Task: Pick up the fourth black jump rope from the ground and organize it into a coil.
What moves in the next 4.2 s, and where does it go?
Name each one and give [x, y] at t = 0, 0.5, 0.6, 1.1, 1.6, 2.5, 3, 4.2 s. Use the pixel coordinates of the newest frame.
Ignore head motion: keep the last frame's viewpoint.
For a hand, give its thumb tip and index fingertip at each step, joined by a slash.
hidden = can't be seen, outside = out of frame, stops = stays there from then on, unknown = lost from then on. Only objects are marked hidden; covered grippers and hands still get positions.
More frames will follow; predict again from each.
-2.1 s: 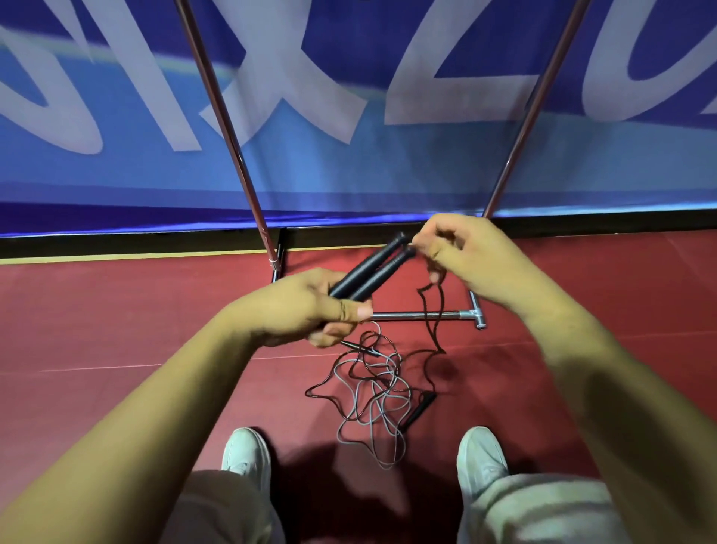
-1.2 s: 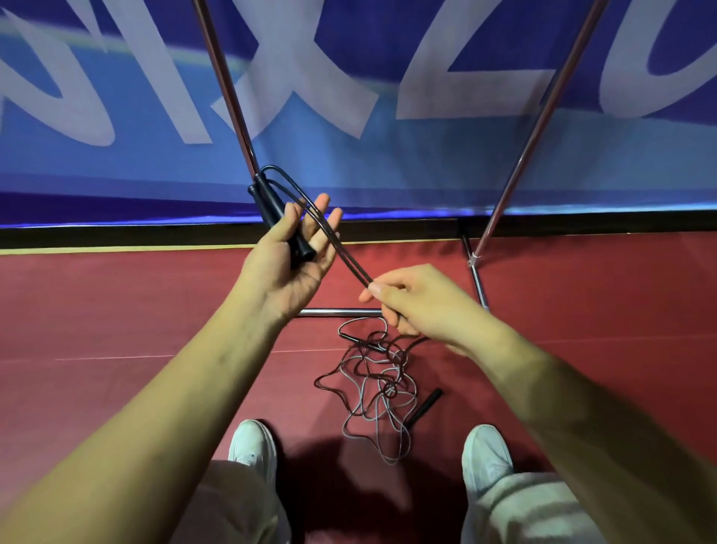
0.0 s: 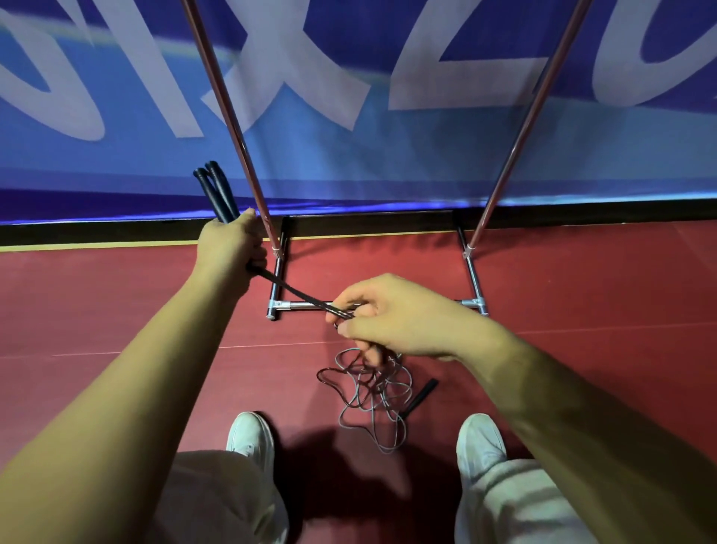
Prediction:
black jump rope: [227, 211] [337, 263] [349, 261] [388, 319] [347, 209] [370, 296] [376, 242] [310, 238]
left hand: [260, 217]/[250, 226] [345, 289]/[339, 296] [363, 279]/[347, 299] [391, 315]/[368, 354] [338, 207]/[346, 243] [365, 312]/[359, 297] [376, 256]/[380, 270] [308, 230]/[314, 235]
right hand: [343, 327]/[332, 328] [405, 239]/[404, 250] [413, 236]/[413, 248] [409, 255]/[413, 252] [412, 254]/[410, 266] [386, 282]/[394, 294] [389, 262]/[400, 281] [408, 260]/[396, 272]

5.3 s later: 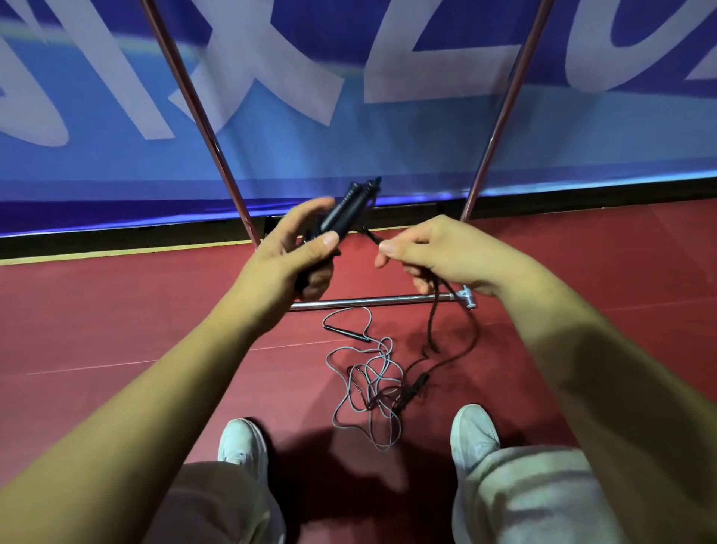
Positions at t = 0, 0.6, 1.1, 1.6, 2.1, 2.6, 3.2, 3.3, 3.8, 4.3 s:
black jump rope: [333, 228] [300, 228] [367, 328] [348, 244] [292, 226] [335, 281] [353, 268] [347, 262] [302, 230] [327, 274]
left hand: [337, 240]/[343, 215] [309, 234]/[304, 230] [390, 355]/[361, 336] [354, 251]/[357, 228] [297, 218]/[301, 222] [341, 297]/[332, 274] [371, 295]/[372, 283] [361, 279]/[361, 278] [310, 227]/[312, 226] [338, 290]/[325, 266]
right hand: [379, 246]/[378, 266] [372, 248]/[375, 271] [367, 299]/[384, 301] [377, 246]/[387, 272] [371, 266]/[369, 276] [359, 279]/[365, 284] [396, 271]/[385, 281] [386, 269]/[373, 275] [377, 262]/[374, 274] [359, 276]/[372, 283]

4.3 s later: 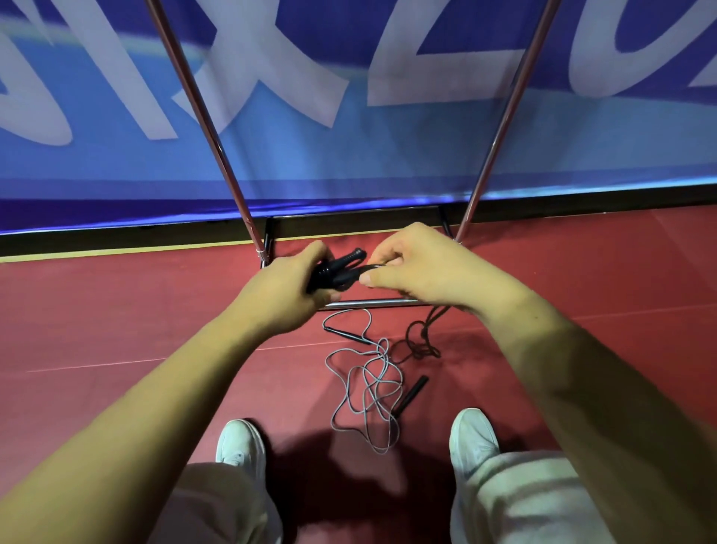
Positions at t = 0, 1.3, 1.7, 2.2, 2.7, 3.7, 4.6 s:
black jump rope: [328, 276] [311, 253] [344, 293] [353, 275] [316, 246] [350, 271] [330, 278]
left hand: [339, 292]/[326, 267] [331, 256]/[325, 245] [370, 316]/[354, 286] [373, 291]/[363, 289] [324, 221]/[337, 223] [365, 273]/[363, 283] [356, 295]/[348, 270]
right hand: [360, 278]/[373, 286] [356, 285]/[365, 295] [356, 288]/[368, 297] [384, 256]/[383, 263] [384, 259]/[385, 266] [388, 258]/[387, 268] [366, 299]/[375, 303]

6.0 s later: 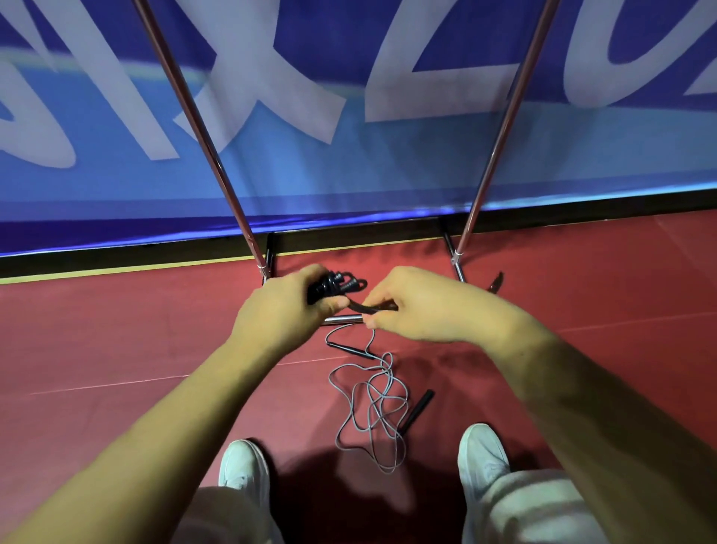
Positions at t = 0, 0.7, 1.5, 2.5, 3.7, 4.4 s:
black jump rope: [324, 288] [328, 304] [325, 290] [320, 295] [339, 331] [328, 318]
left hand: [348, 297]/[331, 280] [337, 246]/[363, 275] [339, 300]/[335, 270] [324, 247]/[336, 256] [365, 275]/[372, 285] [330, 245]/[350, 264]
right hand: [363, 315]/[381, 325] [371, 266]/[362, 286] [362, 309]/[385, 315] [374, 275]/[372, 292] [364, 273]/[384, 275] [367, 255]/[359, 236]

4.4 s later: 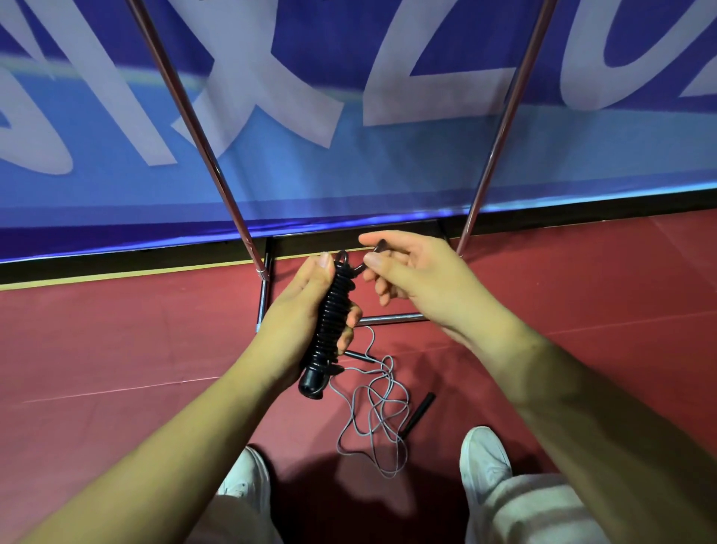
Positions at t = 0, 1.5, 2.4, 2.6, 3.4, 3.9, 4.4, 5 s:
black jump rope: [329, 324] [324, 344] [324, 334] [326, 340] [325, 344] [325, 341] [334, 323] [395, 245]
left hand: [331, 251]/[351, 269] [361, 272]/[385, 305] [336, 255]/[379, 300] [338, 260]/[382, 307] [344, 263]/[384, 307] [341, 260]/[384, 311] [371, 280]/[367, 282] [432, 241]/[409, 222]
right hand: [367, 260]/[359, 241] [365, 289]/[348, 274] [362, 278]/[348, 258] [357, 277]/[353, 266] [362, 280]/[362, 282] [361, 278]/[360, 277] [366, 262]/[367, 260] [434, 143]/[433, 143]

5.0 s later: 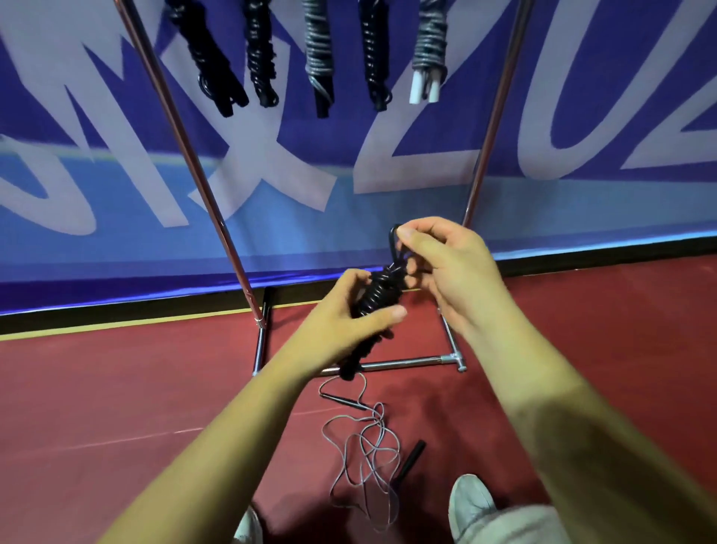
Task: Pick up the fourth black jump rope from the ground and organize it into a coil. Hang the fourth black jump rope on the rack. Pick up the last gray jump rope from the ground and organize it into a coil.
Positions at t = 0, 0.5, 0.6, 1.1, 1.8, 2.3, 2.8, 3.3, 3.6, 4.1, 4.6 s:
black jump rope: [375, 306] [464, 99] [486, 77] outside [483, 1] [475, 33] [480, 46] hidden hidden hidden hidden
gray jump rope with black handles: [369, 449] [369, 449] [369, 449] [369, 449] [369, 449] [369, 449] [369, 449] [369, 449] [369, 448] [368, 444] [372, 384]
left hand: [401, 307]/[384, 290] [488, 111]/[470, 70] [516, 80]/[501, 37] outside outside/[487, 10] [463, 55]/[468, 51] [356, 262]/[356, 270] [331, 409]/[326, 416] [349, 456]/[344, 439] [335, 428]/[331, 433] [334, 314]/[342, 312]
right hand: [401, 234]/[399, 236] outside outside outside outside outside [401, 257]/[407, 268] [382, 404]/[393, 402] [386, 455]/[394, 441] [376, 441]/[382, 428] [378, 372]/[384, 384]

